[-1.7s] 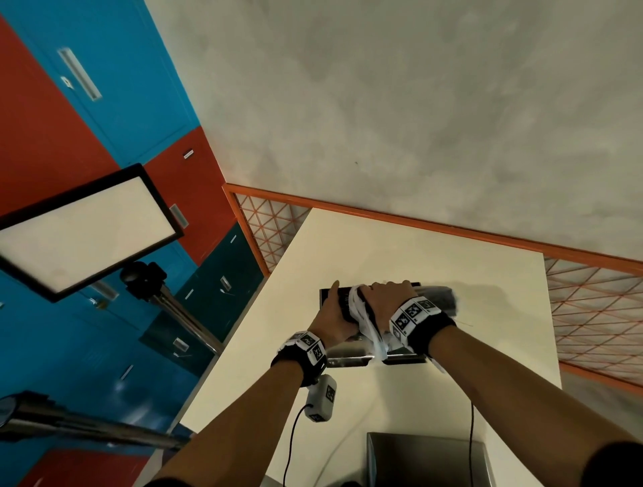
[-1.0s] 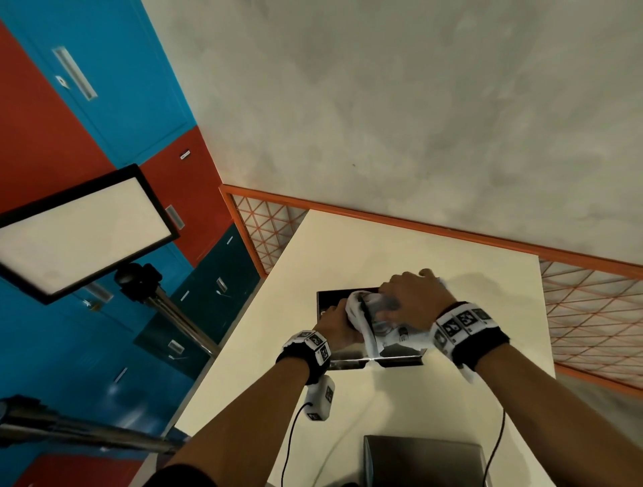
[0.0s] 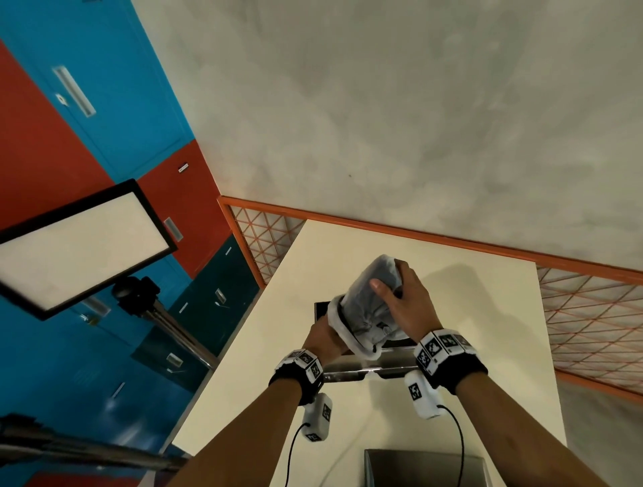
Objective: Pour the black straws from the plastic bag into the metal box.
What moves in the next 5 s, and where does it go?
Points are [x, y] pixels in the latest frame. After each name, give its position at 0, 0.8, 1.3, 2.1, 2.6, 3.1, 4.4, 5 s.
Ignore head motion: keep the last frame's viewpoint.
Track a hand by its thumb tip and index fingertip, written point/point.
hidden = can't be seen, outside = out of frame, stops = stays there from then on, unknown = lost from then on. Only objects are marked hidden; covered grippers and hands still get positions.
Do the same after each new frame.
translucent plastic bag: [368, 306] [367, 309] [372, 307] [372, 311] [367, 306] [378, 312] [367, 308] [367, 292]
bundle of black straws: [366, 313] [366, 315] [370, 315] [370, 318] [365, 317] [371, 326] [361, 324] [352, 323]
left hand: [358, 332]/[347, 311] [361, 332]/[347, 318] [362, 327]/[351, 316] [370, 335]/[363, 313] [363, 330]/[358, 312] [359, 333]/[356, 318] [363, 332]/[363, 326] [357, 336]/[348, 310]
right hand: [373, 280]/[384, 266] [371, 278]/[383, 267] [380, 273]/[386, 267] [382, 283]/[381, 276] [370, 268]/[363, 265] [380, 293]/[400, 279] [361, 319]/[380, 302] [368, 291]/[375, 292]

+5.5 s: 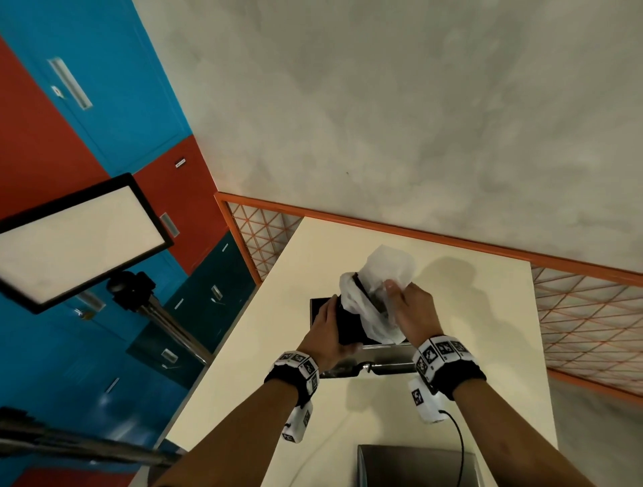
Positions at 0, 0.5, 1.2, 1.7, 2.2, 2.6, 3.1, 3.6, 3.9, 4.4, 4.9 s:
translucent plastic bag: [377, 291] [365, 296] [366, 283] [371, 279] [360, 290] [355, 287] [374, 288] [356, 290] [347, 293] [356, 285] [356, 288]
bundle of black straws: [354, 321] [352, 321] [352, 319] [356, 319] [351, 323] [351, 326] [356, 322] [349, 328] [345, 335] [351, 327] [350, 327]
left hand: [364, 344]/[338, 294] [362, 332]/[355, 302] [352, 324]/[344, 303] [367, 346]/[341, 295] [362, 344]/[348, 302] [365, 345]/[348, 297] [366, 347]/[343, 293] [367, 342]/[342, 286] [365, 322]/[352, 305] [364, 346]/[345, 294] [354, 333]/[353, 309]
right hand: [391, 283]/[392, 301] [359, 320]/[369, 296] [370, 295]/[377, 291] [369, 291]/[378, 280] [362, 296]/[371, 295] [359, 295]/[371, 288] [376, 298]/[380, 288] [357, 301]/[359, 292] [344, 308]/[343, 295] [358, 292]/[367, 283] [357, 297]/[359, 290]

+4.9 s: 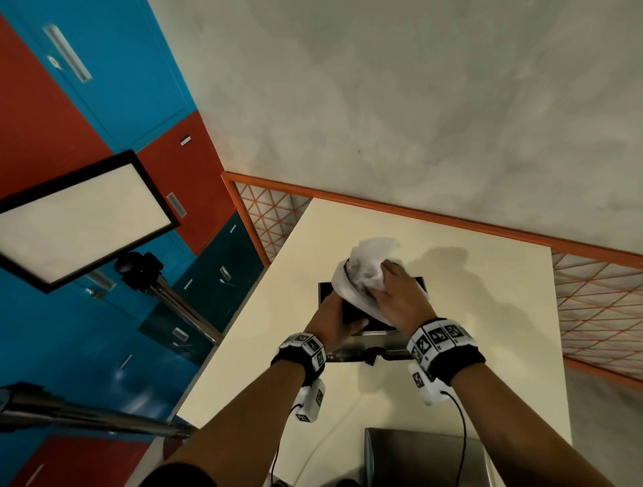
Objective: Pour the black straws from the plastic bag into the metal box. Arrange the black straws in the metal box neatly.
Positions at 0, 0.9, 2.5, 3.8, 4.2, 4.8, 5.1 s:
translucent plastic bag: [368, 273] [390, 276] [326, 315] [263, 389] [259, 385] [243, 377] [243, 377]
bundle of black straws: [359, 311] [368, 311] [407, 300] [407, 300] [407, 300] [379, 302] [391, 301]
left hand: [364, 319]/[363, 294] [371, 332]/[354, 281] [299, 308]/[299, 299] [214, 397]/[234, 380] [218, 367]/[225, 369] [358, 336]/[339, 280] [386, 335]/[359, 274]
right hand: [368, 283]/[371, 275] [377, 285]/[385, 288] [358, 295]/[347, 305] [300, 374]/[292, 356] [293, 367]/[292, 357] [397, 275]/[393, 269] [418, 284]/[424, 275]

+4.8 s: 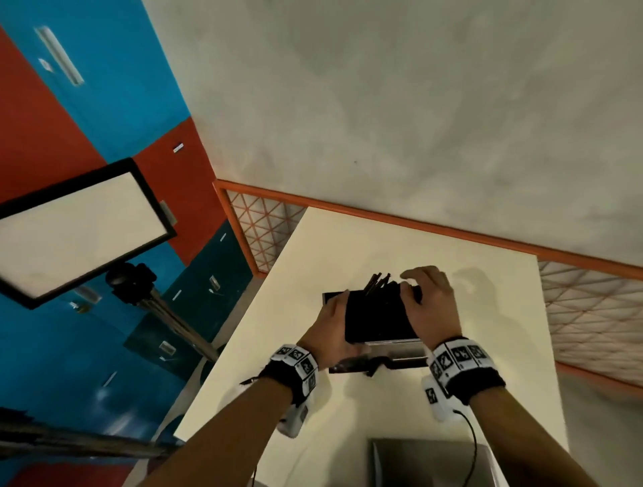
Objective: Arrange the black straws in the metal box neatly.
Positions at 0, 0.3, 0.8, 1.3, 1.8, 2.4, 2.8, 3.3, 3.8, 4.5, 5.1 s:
bundle of black straws: [379, 311] [390, 310] [376, 308] [391, 310] [388, 308] [384, 309] [385, 310] [385, 309] [385, 303] [399, 287] [390, 311]
left hand: [369, 346]/[347, 290] [396, 344]/[366, 284] [399, 337]/[366, 284] [380, 327]/[366, 288] [382, 324]/[366, 287] [385, 336]/[369, 288] [400, 343]/[372, 288] [400, 340]/[370, 287] [399, 330]/[366, 281] [402, 306]/[393, 269] [391, 334]/[374, 291]
right hand: [407, 286]/[403, 280] [424, 294]/[428, 285] [400, 295]/[401, 288] [436, 294]/[435, 284] [404, 327]/[419, 323] [401, 333]/[403, 325] [399, 343]/[400, 326] [385, 347]/[387, 319] [402, 329]/[400, 326] [414, 285]/[416, 293] [423, 294]/[424, 297]

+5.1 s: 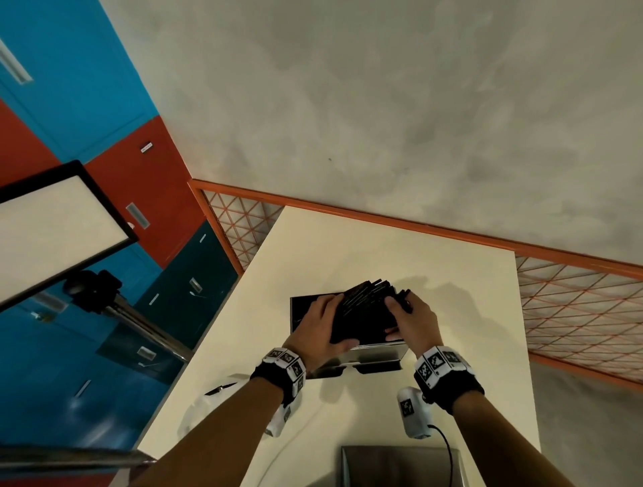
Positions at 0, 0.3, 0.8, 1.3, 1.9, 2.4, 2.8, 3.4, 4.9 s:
left hand: [356, 339]/[340, 294] [360, 348]/[336, 291] [361, 338]/[334, 290] [358, 338]/[334, 290] [359, 339]/[331, 289] [346, 335]/[337, 287] [348, 334]/[341, 286] [342, 339]/[356, 288] [372, 340]/[354, 294]
right hand: [388, 297]/[390, 301] [364, 319]/[365, 310] [357, 340]/[354, 316] [348, 341]/[345, 323] [361, 310]/[364, 299] [360, 291]/[362, 293] [361, 292]/[364, 298] [377, 301]/[373, 308] [396, 291]/[396, 280]

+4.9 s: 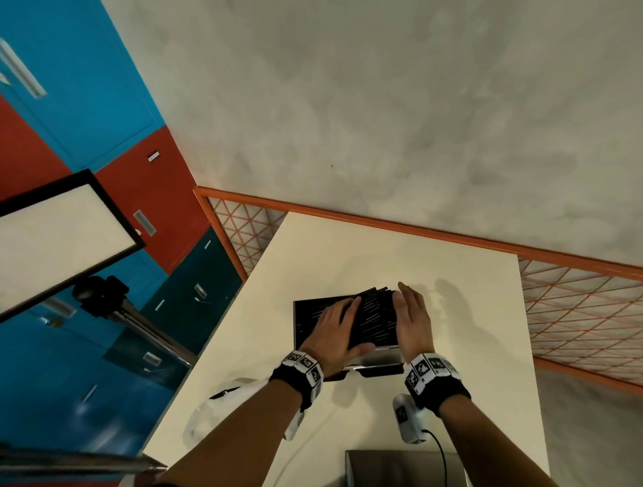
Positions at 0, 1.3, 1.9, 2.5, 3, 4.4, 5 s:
bundle of black straws: [370, 317] [362, 331] [357, 335] [355, 338] stops
left hand: [375, 343]/[356, 298] [365, 370]/[350, 315] [364, 372]/[353, 325] [364, 380]/[352, 332] [365, 379]/[352, 331] [365, 380]/[353, 334] [365, 381]/[347, 325]
right hand: [398, 293]/[397, 283] [400, 320]/[403, 306] [381, 323]/[386, 313] [366, 327]/[375, 324] [367, 326]/[376, 323] [359, 327]/[375, 328] [348, 332]/[365, 331]

